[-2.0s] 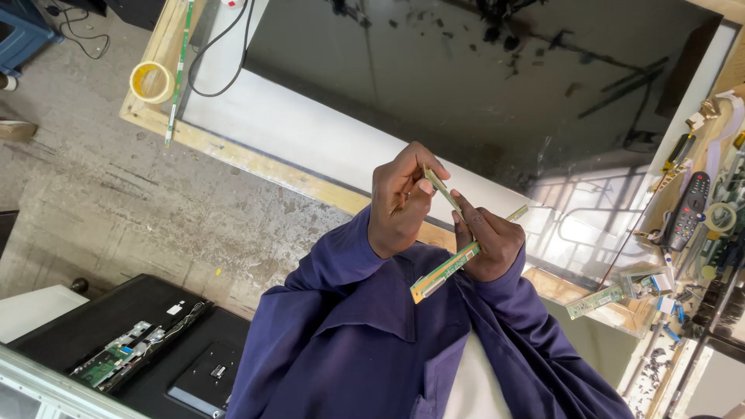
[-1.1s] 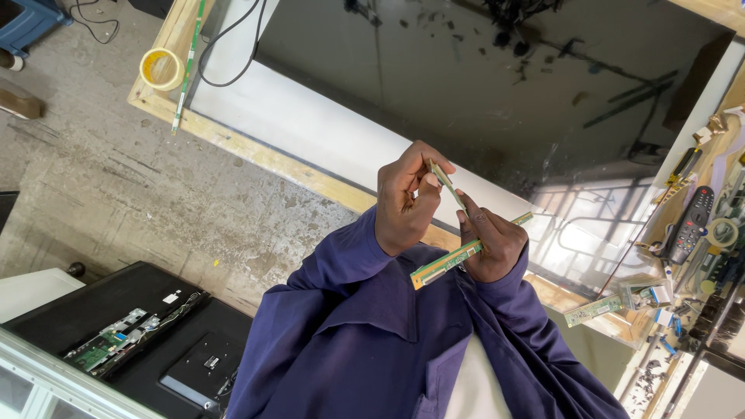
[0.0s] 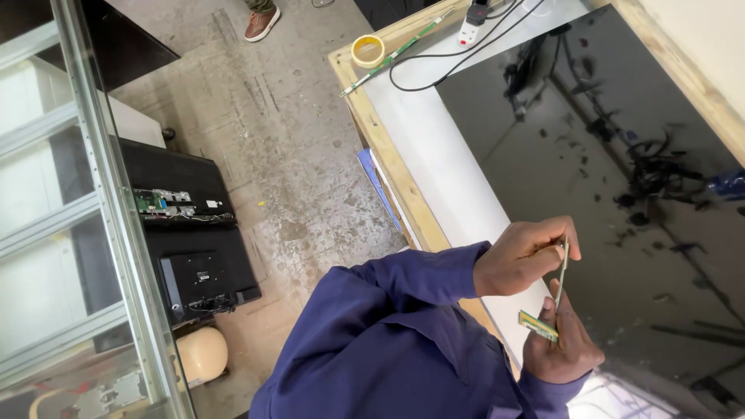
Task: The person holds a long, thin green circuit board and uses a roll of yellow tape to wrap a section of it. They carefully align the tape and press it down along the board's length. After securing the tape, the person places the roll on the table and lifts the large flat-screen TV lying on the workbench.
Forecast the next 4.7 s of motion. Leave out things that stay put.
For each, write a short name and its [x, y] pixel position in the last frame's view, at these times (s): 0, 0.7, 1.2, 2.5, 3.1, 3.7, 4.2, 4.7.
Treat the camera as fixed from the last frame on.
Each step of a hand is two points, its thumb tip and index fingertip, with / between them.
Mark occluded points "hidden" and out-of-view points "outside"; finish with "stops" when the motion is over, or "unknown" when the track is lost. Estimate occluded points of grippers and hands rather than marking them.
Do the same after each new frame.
long thin green circuit board with white back: [562, 274] [565, 304] [598, 288] [591, 303] [592, 301] [586, 299] [587, 290] [588, 297]
long thin green circuit board with white back: [542, 329] [601, 347] outside [708, 391] [700, 370] [699, 376] [684, 373] [679, 378]
left hand: [555, 253]/[571, 261] [578, 259]/[604, 281] [590, 276]/[613, 296] [587, 290]/[576, 287] [592, 291]/[577, 287] [581, 286]/[566, 286] [582, 280]/[568, 278] [576, 282]/[566, 285]
right hand: [550, 300]/[553, 287] [547, 314]/[525, 309] [588, 312]/[606, 308] [590, 289]/[585, 297] [591, 293]/[583, 293] [580, 286]/[580, 295] [589, 291]/[581, 283] [580, 277]/[579, 290]

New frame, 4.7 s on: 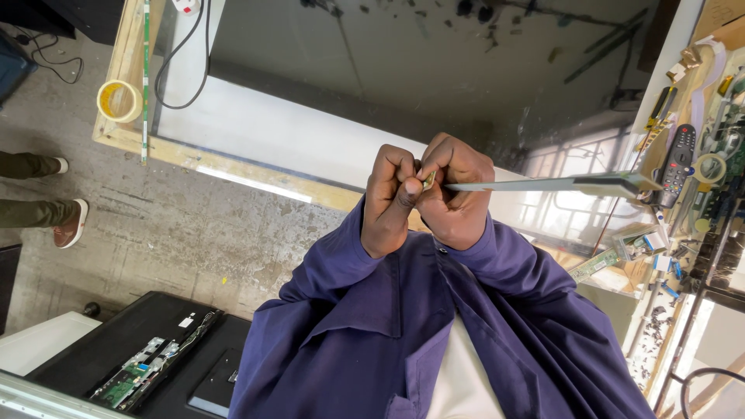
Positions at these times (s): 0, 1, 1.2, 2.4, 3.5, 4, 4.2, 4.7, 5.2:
long thin green circuit board with white back: [428, 180] [425, 179] [424, 176] [419, 171] [444, 146] [449, 148] [450, 149] [442, 148] [442, 146]
long thin green circuit board with white back: [536, 185] [536, 181] [538, 175] [460, 224] [540, 187] [565, 162] [563, 162] [536, 191] [525, 165]
left hand: [408, 179]/[408, 184] [405, 178]/[408, 184] [405, 176]/[408, 181] [400, 168]/[415, 165] [423, 169]/[426, 173] [429, 171]/[430, 175] [430, 170]/[431, 174] [421, 168]/[426, 174] [420, 170]/[422, 182]
right hand: [405, 174]/[420, 180] [410, 171]/[419, 178] [415, 164]/[418, 177] [426, 173]/[420, 174] [452, 143]/[455, 119] [458, 137]/[461, 133] [457, 139]/[461, 137] [457, 147]/[454, 122] [455, 140]/[456, 169]

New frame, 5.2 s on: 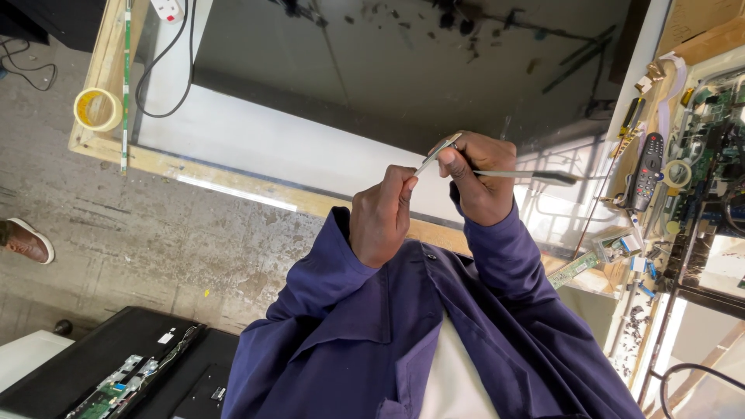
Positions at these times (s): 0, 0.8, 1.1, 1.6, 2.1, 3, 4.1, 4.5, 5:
long thin green circuit board with white back: [432, 157] [436, 169] [438, 172] [358, 126] [230, 148] [370, 157] [348, 154] [337, 158] [337, 162]
long thin green circuit board with white back: [512, 175] [525, 186] [518, 196] [420, 172] [424, 169] [424, 155] [411, 170] stops
left hand: [411, 180]/[413, 191] [409, 180]/[417, 194] [410, 181]/[418, 197] [349, 150]/[363, 144] [138, 141]/[146, 117] [403, 147]/[393, 127] [383, 149]/[384, 138] [380, 149]/[381, 145] [374, 149]/[374, 144]
right hand: [445, 151]/[445, 178] [453, 157]/[462, 186] [454, 166]/[467, 189] [420, 200]/[430, 195] [441, 201]/[446, 202] [447, 187]/[427, 183] [438, 194]/[425, 182] [439, 197]/[432, 177] [439, 200]/[433, 179]

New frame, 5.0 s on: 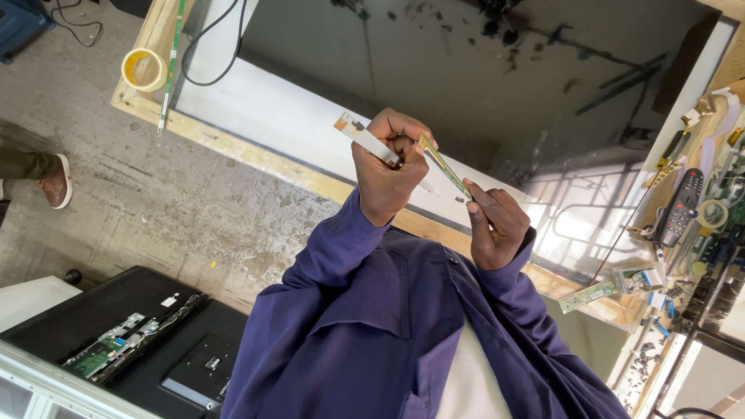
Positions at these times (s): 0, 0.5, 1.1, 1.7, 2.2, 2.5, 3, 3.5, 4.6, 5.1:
long thin green circuit board with white back: [380, 149] [394, 147] [390, 146] [429, 160] [418, 124] [429, 161] [436, 173] [434, 177] [428, 173] [428, 171]
long thin green circuit board with white back: [448, 171] [456, 168] [452, 167] [466, 183] [464, 103] [488, 147] [490, 160] [489, 164] [485, 163] [483, 161]
left hand: [418, 141]/[419, 136] [433, 141]/[436, 129] [427, 134]/[435, 128] [465, 160]/[478, 144] [451, 120]/[474, 113] [470, 160]/[480, 177] [481, 167]/[494, 175] [471, 171]/[493, 178] [461, 171]/[485, 177] [456, 170]/[484, 167]
right hand: [472, 202]/[469, 181] [476, 200]/[469, 178] [473, 200]/[465, 181] [475, 197]/[456, 212] [508, 153]/[508, 142] [491, 150]/[506, 122] [493, 159]/[505, 133] [493, 165]/[502, 138] stops

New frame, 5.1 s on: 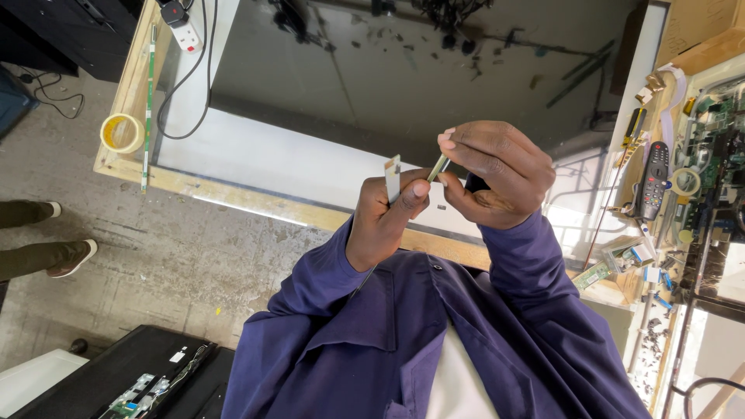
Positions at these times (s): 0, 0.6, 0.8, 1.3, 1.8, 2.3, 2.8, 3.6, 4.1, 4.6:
long thin green circuit board with white back: [392, 185] [397, 185] [397, 182] [397, 181] [398, 181] [413, 186] [317, 208] [389, 151] [379, 172] [401, 170]
long thin green circuit board with white back: [438, 168] [439, 165] [439, 164] [439, 162] [437, 161] [435, 168] [404, 180] [424, 124] [372, 119] [392, 119]
left hand: [418, 180]/[444, 172] [425, 179]/[449, 186] [424, 178]/[450, 182] [423, 174]/[450, 178] [415, 173]/[441, 160] [418, 173]/[437, 158] [391, 188]/[385, 161] [412, 147]/[394, 138] [395, 146]/[413, 166] [409, 149]/[420, 169]
right hand: [441, 167]/[442, 146] [443, 158]/[441, 144] [439, 158]/[441, 144] [441, 155]/[439, 140] [434, 179]/[445, 168] [433, 166]/[444, 172] [469, 163]/[466, 167] [446, 189]/[452, 210] [430, 216]/[437, 186] [421, 208]/[420, 195]

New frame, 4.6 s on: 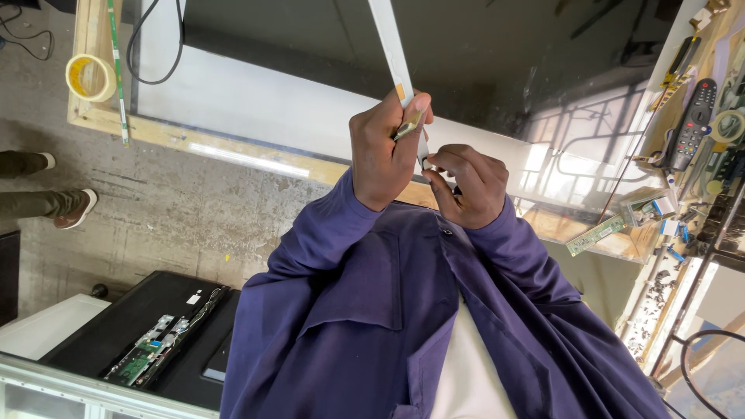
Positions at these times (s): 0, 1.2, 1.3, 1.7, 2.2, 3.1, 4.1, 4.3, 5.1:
long thin green circuit board with white back: [406, 126] [412, 124] [416, 127] [423, 130] [425, 129] [420, 131] [398, 126] [386, 121] [356, 115]
long thin green circuit board with white back: [395, 58] [398, 67] [400, 66] [407, 67] [411, 67] [408, 69] [394, 82] [388, 82] [361, 69]
left hand: [416, 99]/[429, 124] [415, 101]/[402, 131] [419, 103]/[407, 132] [423, 107]/[408, 136] [425, 105]/[407, 135] [424, 106]/[404, 139] [416, 104]/[422, 120] [409, 100]/[417, 117] [382, 83]/[400, 111]
right hand: [429, 167]/[428, 152] [419, 169]/[429, 156] [418, 168]/[429, 159] [420, 163]/[431, 157] [432, 155]/[428, 163] [425, 161]/[424, 161] [449, 172]/[438, 183] [448, 172]/[438, 187] [472, 179]/[476, 180]

